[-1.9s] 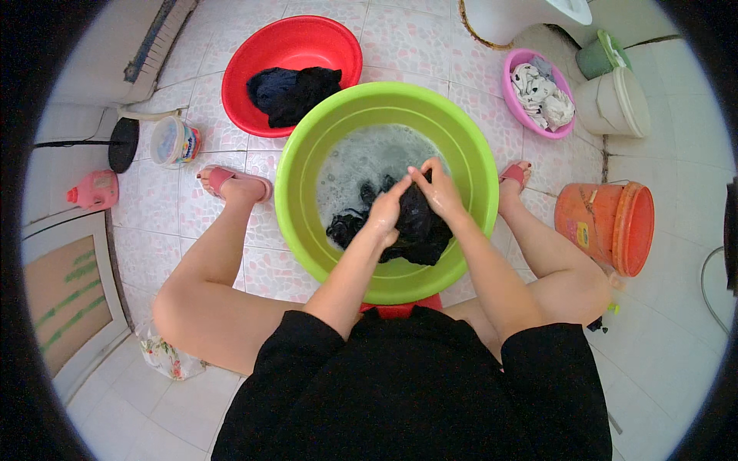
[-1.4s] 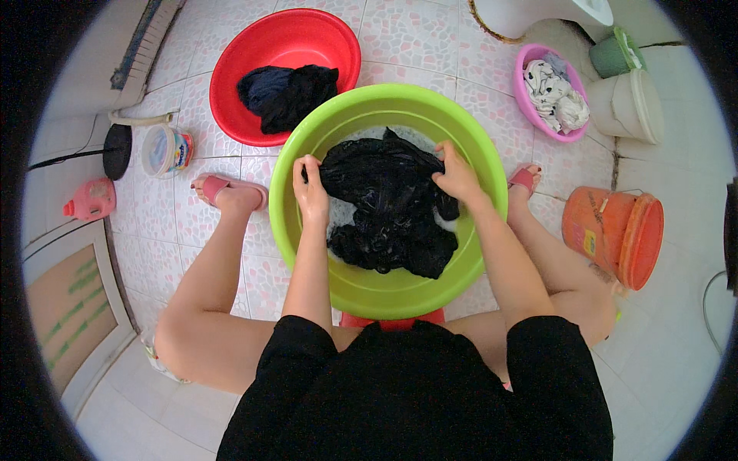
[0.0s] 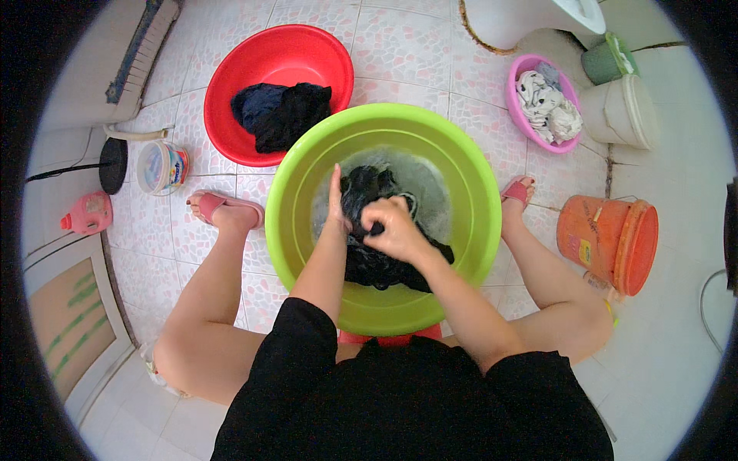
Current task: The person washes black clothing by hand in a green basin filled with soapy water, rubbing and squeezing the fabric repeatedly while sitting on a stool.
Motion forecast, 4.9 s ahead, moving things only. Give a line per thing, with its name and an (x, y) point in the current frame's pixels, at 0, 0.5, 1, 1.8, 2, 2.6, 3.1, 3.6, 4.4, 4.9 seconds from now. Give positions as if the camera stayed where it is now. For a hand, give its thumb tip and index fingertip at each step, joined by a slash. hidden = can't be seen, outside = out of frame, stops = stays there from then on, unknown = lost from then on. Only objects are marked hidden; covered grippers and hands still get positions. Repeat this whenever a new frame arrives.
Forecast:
black garment with white inner trim: (369, 202) (363, 235) (398, 223) (376, 200) (374, 201) (368, 202) (363, 196) (361, 214) (369, 226) (358, 233)
left hand: (336, 164)/(368, 169) (351, 211)/(376, 210) (381, 204)/(397, 199) (352, 204)/(346, 176) (373, 217)/(366, 187) (363, 219)/(348, 211) (357, 201)/(335, 182) (332, 230)/(348, 186) (366, 196)/(377, 201) (350, 187)/(357, 197)
right hand: (368, 240)/(376, 228) (338, 274)/(339, 244) (411, 195)/(417, 201) (393, 196)/(400, 165) (381, 211)/(384, 178) (381, 199)/(389, 177) (374, 224)/(385, 175) (376, 224)/(376, 182) (378, 212)/(384, 221) (339, 265)/(354, 262)

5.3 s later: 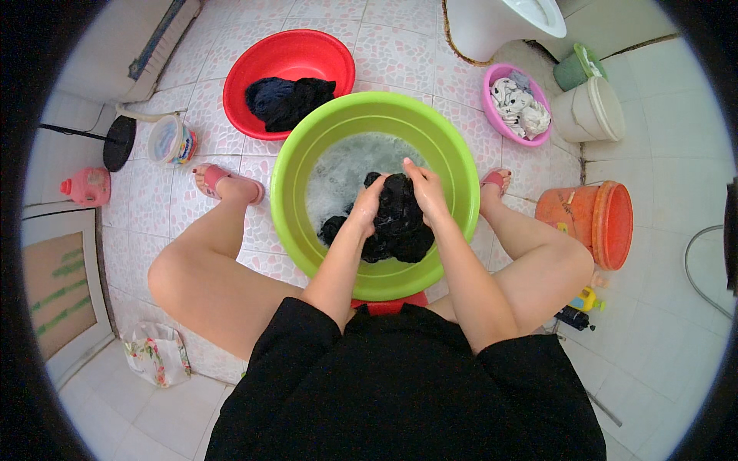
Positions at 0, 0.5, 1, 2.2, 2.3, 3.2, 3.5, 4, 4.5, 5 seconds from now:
black garment with white inner trim: (398, 210) (397, 196) (400, 174) (383, 176) (383, 177) (353, 178) (350, 161) (373, 101) (366, 192) (365, 194)
left hand: (386, 178)/(397, 180) (382, 173)/(406, 180) (402, 204)/(414, 190) (414, 179)/(400, 169) (413, 179)/(399, 170) (332, 192)/(334, 168) (295, 181)/(292, 154) (285, 119)/(280, 87) (315, 217)/(324, 191) (326, 211)/(334, 195)
right hand: (406, 162)/(405, 183) (424, 121)/(410, 141) (422, 131)/(389, 119) (366, 148)/(366, 136) (366, 148)/(367, 138) (394, 205)/(384, 172) (430, 160)/(422, 146) (495, 120)/(484, 91) (424, 226)/(410, 211) (377, 178)/(386, 150)

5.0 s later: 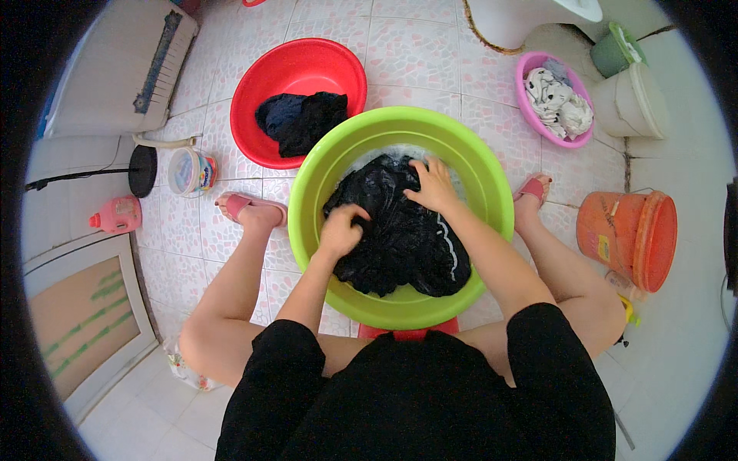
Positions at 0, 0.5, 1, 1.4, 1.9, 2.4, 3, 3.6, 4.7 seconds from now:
black garment with white inner trim: (392, 213) (394, 215) (398, 230) (386, 198) (375, 218) (396, 229) (392, 206) (401, 213) (394, 224)
left hand: (352, 234)/(360, 216) (363, 214)/(343, 192) (371, 224)/(367, 218) (363, 185)/(361, 182) (372, 195)/(387, 189) (381, 200)/(391, 203) (379, 207)/(371, 177) (383, 207)/(372, 190) (385, 183)/(391, 196)
right hand: (404, 195)/(412, 163) (420, 199)/(422, 169) (420, 213)/(413, 200) (409, 200)/(406, 189) (365, 233)/(378, 216) (408, 195)/(412, 200) (397, 205)/(403, 176) (418, 200)/(420, 190) (382, 232)/(393, 226)

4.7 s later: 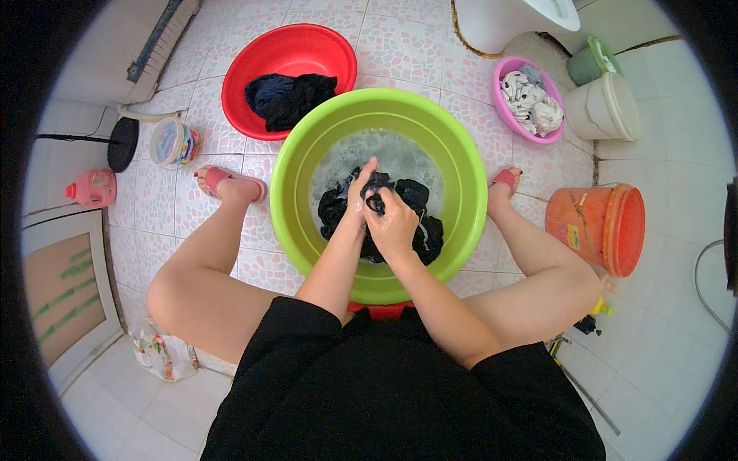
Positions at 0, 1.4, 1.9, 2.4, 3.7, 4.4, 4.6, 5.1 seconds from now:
black garment with white inner trim: (376, 196) (374, 208) (376, 178) (382, 184) (391, 148) (386, 150) (384, 154) (382, 158)
left hand: (369, 159)/(374, 171) (362, 214)/(353, 192) (364, 199)/(352, 157) (369, 189)/(372, 157) (401, 122)/(395, 117) (388, 122)/(379, 108) (387, 125)/(377, 113) (387, 122)/(381, 116)
right hand: (366, 200)/(377, 196) (380, 207)/(395, 200) (375, 177)/(387, 163) (401, 199)/(395, 164) (360, 179)/(368, 177) (346, 165)/(354, 150) (345, 169)/(354, 155) (364, 184)/(367, 160)

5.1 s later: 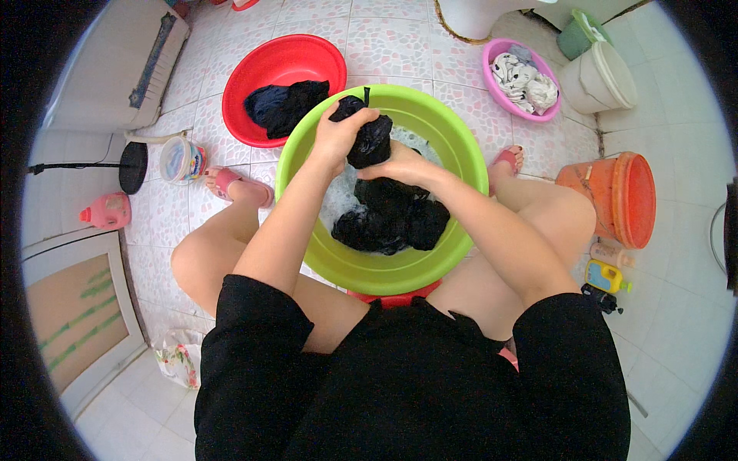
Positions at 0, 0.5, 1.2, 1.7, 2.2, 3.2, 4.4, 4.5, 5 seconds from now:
black garment with white inner trim: (374, 148) (373, 159) (344, 174) (344, 174) (344, 174) (375, 165) (365, 162) (360, 166) (389, 185)
left hand: (377, 115)/(371, 110) (322, 148)/(322, 129) (320, 183)/(328, 171) (316, 166)/(328, 155) (311, 175)/(320, 163) (363, 173)/(366, 147) (335, 156)/(348, 157) (343, 171)/(342, 170) (392, 221)/(381, 194)
right hand: (365, 177)/(366, 154) (424, 157)/(423, 146) (388, 184)/(360, 167) (292, 264)/(295, 273) (287, 277)/(302, 307) (391, 178)/(396, 154) (378, 167)/(385, 157) (390, 197)/(385, 180) (403, 206)/(397, 182)

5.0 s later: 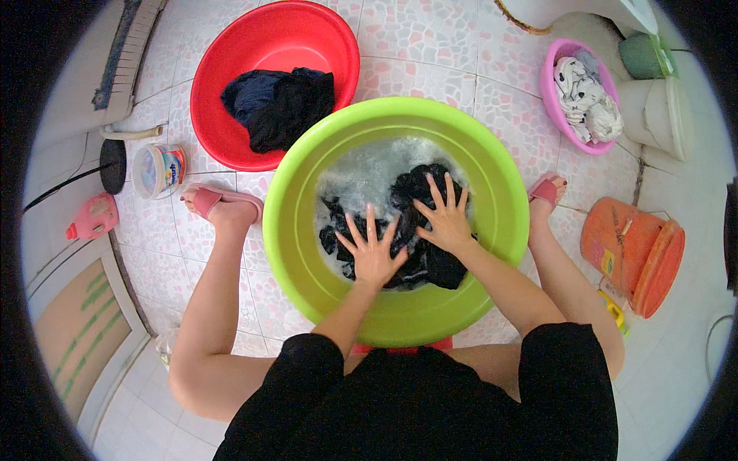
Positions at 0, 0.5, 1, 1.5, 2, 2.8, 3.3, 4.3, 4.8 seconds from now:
black garment with white inner trim: (404, 219) (394, 204) (380, 193) (416, 234) (426, 380) (399, 214) (397, 216) (407, 164) (418, 126)
left hand: (403, 248)/(392, 217) (384, 182)/(360, 172) (399, 232)/(393, 207) (372, 235)/(366, 218) (287, 258)/(309, 239) (380, 223)/(370, 196) (392, 219)/(385, 194) (337, 138)/(345, 137) (406, 139)/(396, 121)
right hand: (416, 229)/(413, 201) (399, 183)/(401, 158) (438, 221)/(436, 194) (462, 226)/(454, 209) (518, 297)/(513, 250) (423, 202)/(436, 180) (409, 211)/(419, 186) (462, 154)/(467, 142) (421, 152)/(434, 143)

